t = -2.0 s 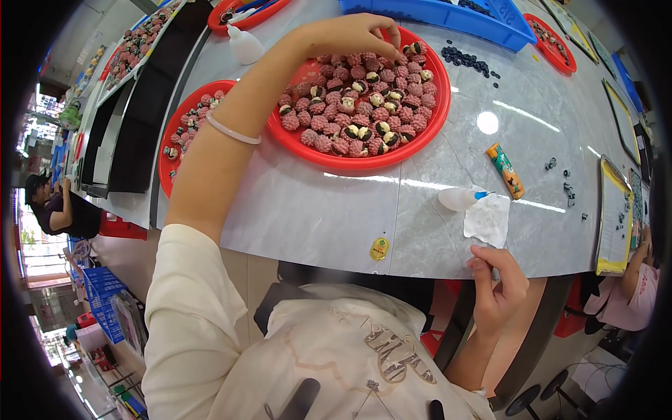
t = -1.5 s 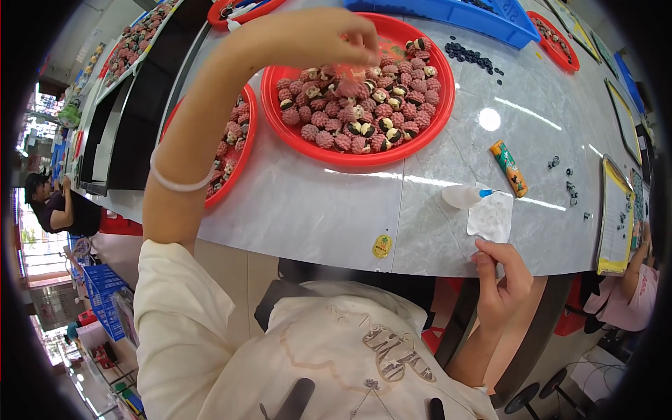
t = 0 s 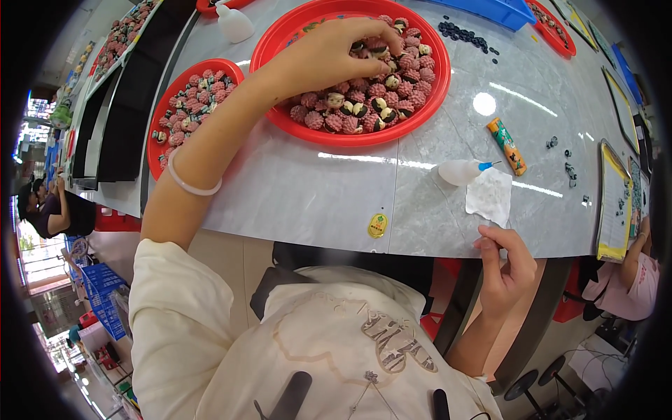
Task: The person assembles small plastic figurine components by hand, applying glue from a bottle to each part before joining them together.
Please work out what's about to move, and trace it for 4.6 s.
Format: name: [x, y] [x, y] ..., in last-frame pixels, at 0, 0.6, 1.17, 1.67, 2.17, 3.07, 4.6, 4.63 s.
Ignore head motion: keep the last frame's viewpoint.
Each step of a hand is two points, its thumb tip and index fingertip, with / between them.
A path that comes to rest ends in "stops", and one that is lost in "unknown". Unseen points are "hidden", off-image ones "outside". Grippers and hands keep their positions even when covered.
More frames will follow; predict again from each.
glue bottle with blue needle tip: [460, 172] [460, 172] [460, 172] [477, 191] [519, 214] [512, 212] [452, 169] [452, 169]
pink-capped figurine head: hidden hidden hidden [399, 191] [403, 197] [408, 203] [404, 210] [403, 210]
left hand: [389, 67]/[394, 52] [364, 93]/[373, 78] [336, 82]/[368, 75] [397, 191]/[403, 175] [400, 199]/[410, 179] [407, 208]/[410, 180] [401, 213]/[400, 194] [399, 212]/[399, 194]
right hand: [489, 238]/[487, 230] [489, 233]/[486, 225] [507, 218]/[508, 206] [468, 199]/[483, 164] [527, 232]/[533, 188] [536, 235]/[530, 182] [571, 185]/[571, 180] [570, 188]/[569, 181]

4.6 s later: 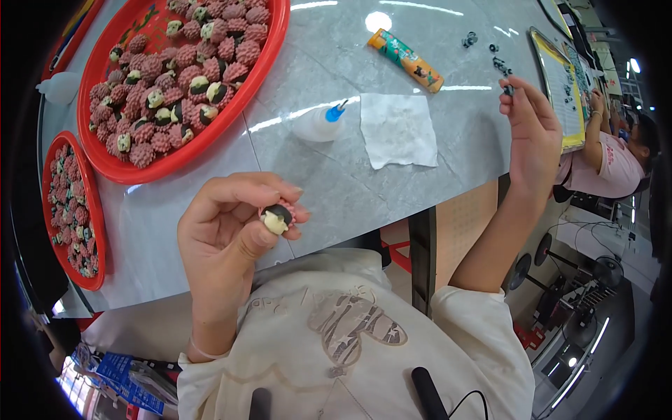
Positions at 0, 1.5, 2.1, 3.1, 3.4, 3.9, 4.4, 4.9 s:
glue bottle with blue needle tip: [319, 124] [319, 124] [319, 124] [319, 124] [342, 160] [451, 173] [435, 209] [499, 165]
blue-gray figurine body: [508, 90] [291, 223] hidden hidden hidden hidden hidden hidden
pink-capped figurine head: hidden hidden hidden [99, 108] [212, 225] [284, 208] [283, 206] [286, 203]
left hand: [268, 228]/[267, 193] [296, 240]/[290, 184] [69, 213]/[53, 187] [104, 120]/[107, 91] [219, 252]/[216, 189] [273, 226]/[292, 167] [278, 222]/[292, 167] [277, 217]/[295, 167]
right hand: [513, 89]/[508, 81] [308, 257]/[307, 237] [387, 192]/[388, 164] [384, 130]/[386, 96] [338, 182]/[350, 111] [482, 208]/[461, 115] [448, 245]/[479, 143] [527, 199]/[521, 120]

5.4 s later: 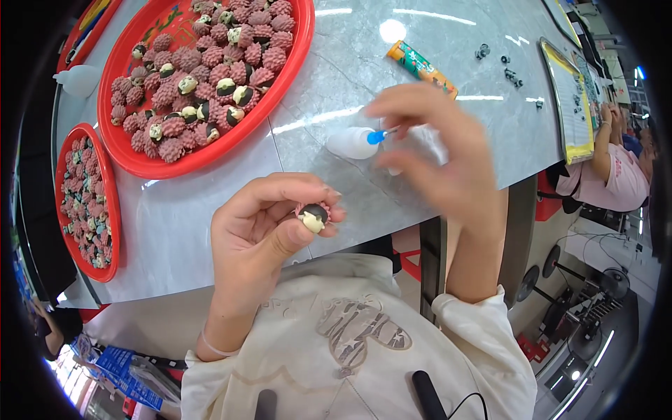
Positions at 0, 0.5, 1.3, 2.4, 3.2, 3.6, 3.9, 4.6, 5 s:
blue-gray figurine body: [482, 51] [476, 64] [450, 192] [329, 228] hidden hidden hidden hidden hidden
left hand: [307, 228]/[317, 191] [313, 233]/[323, 193] [319, 242]/[323, 181] [327, 240]/[314, 206] [83, 220]/[69, 192] [95, 191]/[77, 166] [96, 194]/[72, 167] [88, 189]/[72, 164] [159, 126]/[160, 110]
right hand: [394, 141]/[395, 107] [481, 68]/[482, 58] [466, 201]/[448, 155] [344, 238]/[356, 229] [396, 199]/[391, 183] [393, 193]/[385, 185] [384, 198]/[377, 191] [384, 205]/[375, 197] [399, 212]/[388, 204]

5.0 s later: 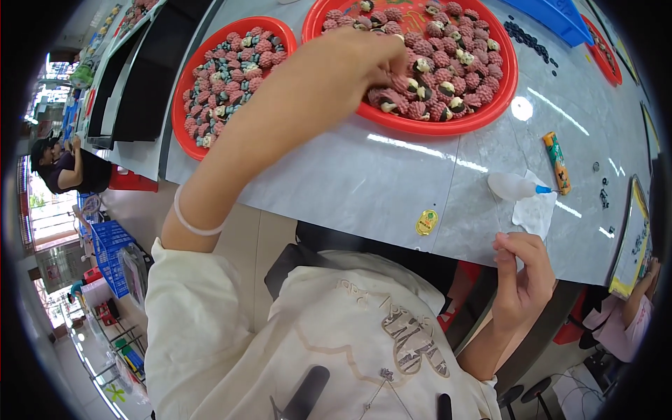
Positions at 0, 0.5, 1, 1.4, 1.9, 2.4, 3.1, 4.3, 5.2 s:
glue bottle with blue needle tip: [511, 187] [499, 192] [562, 242] [557, 230] [550, 248] [510, 171] stops
pink-capped figurine head: hidden hidden [476, 202] [474, 202] [472, 200] [469, 202] [467, 206] [480, 220] [475, 213]
blue-gray figurine body: hidden hidden hidden hidden hidden hidden [605, 214] [533, 243] [487, 219]
left hand: [380, 75]/[387, 65] [435, 170]/[443, 145] [478, 209]/[482, 182] [479, 210]/[480, 182] [477, 211]/[480, 181] [471, 211]/[468, 185] [470, 213]/[465, 188] [485, 227]/[484, 195] [477, 232]/[473, 199]
right hand: [506, 248]/[505, 238] [491, 199]/[498, 171] [562, 271]/[572, 222] [571, 252]/[573, 204] [551, 273]/[583, 224] [508, 187]/[529, 167] [607, 220]/[613, 206] [535, 256]/[543, 229] [479, 239]/[495, 226]

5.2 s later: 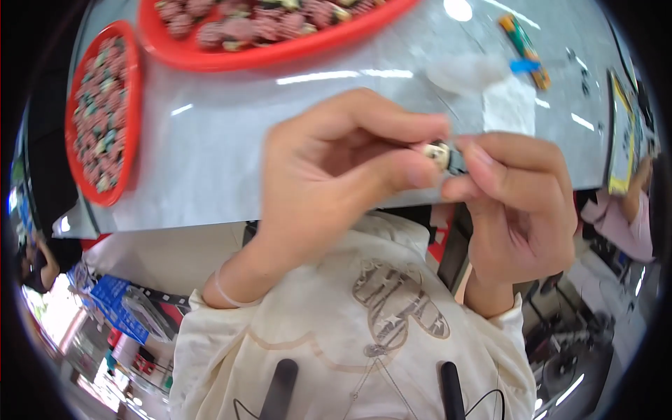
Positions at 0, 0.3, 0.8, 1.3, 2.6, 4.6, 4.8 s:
glue bottle with blue needle tip: [467, 72] [467, 72] [467, 72] [467, 72] [576, 170] [471, 93] [471, 93]
pink-capped figurine head: [434, 155] [125, 88] hidden hidden hidden hidden hidden
blue-gray figurine body: [456, 161] [141, 79] hidden hidden hidden hidden hidden
pink-capped figurine head: hidden hidden hidden hidden [447, 151] [447, 169] [446, 170]
left hand: [444, 189]/[426, 130] [155, 79]/[157, 42] [132, 109]/[131, 89] outside [450, 160]/[445, 111] [442, 176]/[438, 135] [450, 179]/[440, 134]
right hand: [449, 194]/[472, 170] [501, 226]/[510, 153] [513, 162]/[519, 144] [518, 165]/[520, 155] [602, 211]/[584, 127] [597, 177]/[594, 140] [592, 184]/[586, 150]

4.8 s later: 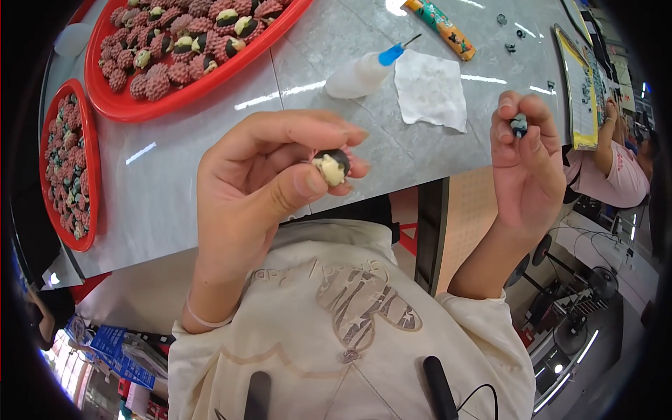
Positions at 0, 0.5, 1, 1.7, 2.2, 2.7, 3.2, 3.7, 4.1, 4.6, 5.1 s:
glue bottle with blue needle tip: [356, 77] [356, 77] [356, 77] [356, 77] [356, 77] [356, 77] [400, 129] [488, 140] [467, 176] [490, 90] [366, 70]
pink-capped figurine head: [332, 166] [349, 170] [344, 165] hidden hidden hidden hidden hidden hidden hidden hidden
blue-gray figurine body: [519, 126] [409, 167] [369, 167] hidden hidden hidden hidden hidden hidden hidden hidden
pink-capped figurine head: hidden hidden hidden [127, 92] [127, 92] [162, 68] [253, 154] [301, 153] [300, 150] [315, 147] [300, 167]
left hand: [324, 174]/[328, 131] [344, 185]/[339, 123] [339, 185]/[335, 139] [63, 179]/[55, 156] [63, 171]/[63, 153] [132, 76]/[147, 56] [245, 174]/[247, 118] [284, 166]/[309, 114] [288, 161]/[307, 109] [291, 152]/[306, 112] [289, 166]/[294, 135]
right hand: [537, 136]/[522, 101] [421, 186]/[432, 137] [366, 187]/[387, 169] [427, 148]/[436, 119] [426, 145]/[425, 132] [452, 117]/[453, 100] [406, 156]/[407, 92] [538, 196]/[503, 93] [485, 242]/[521, 136] [489, 129]/[503, 77] [509, 63]/[512, 45]

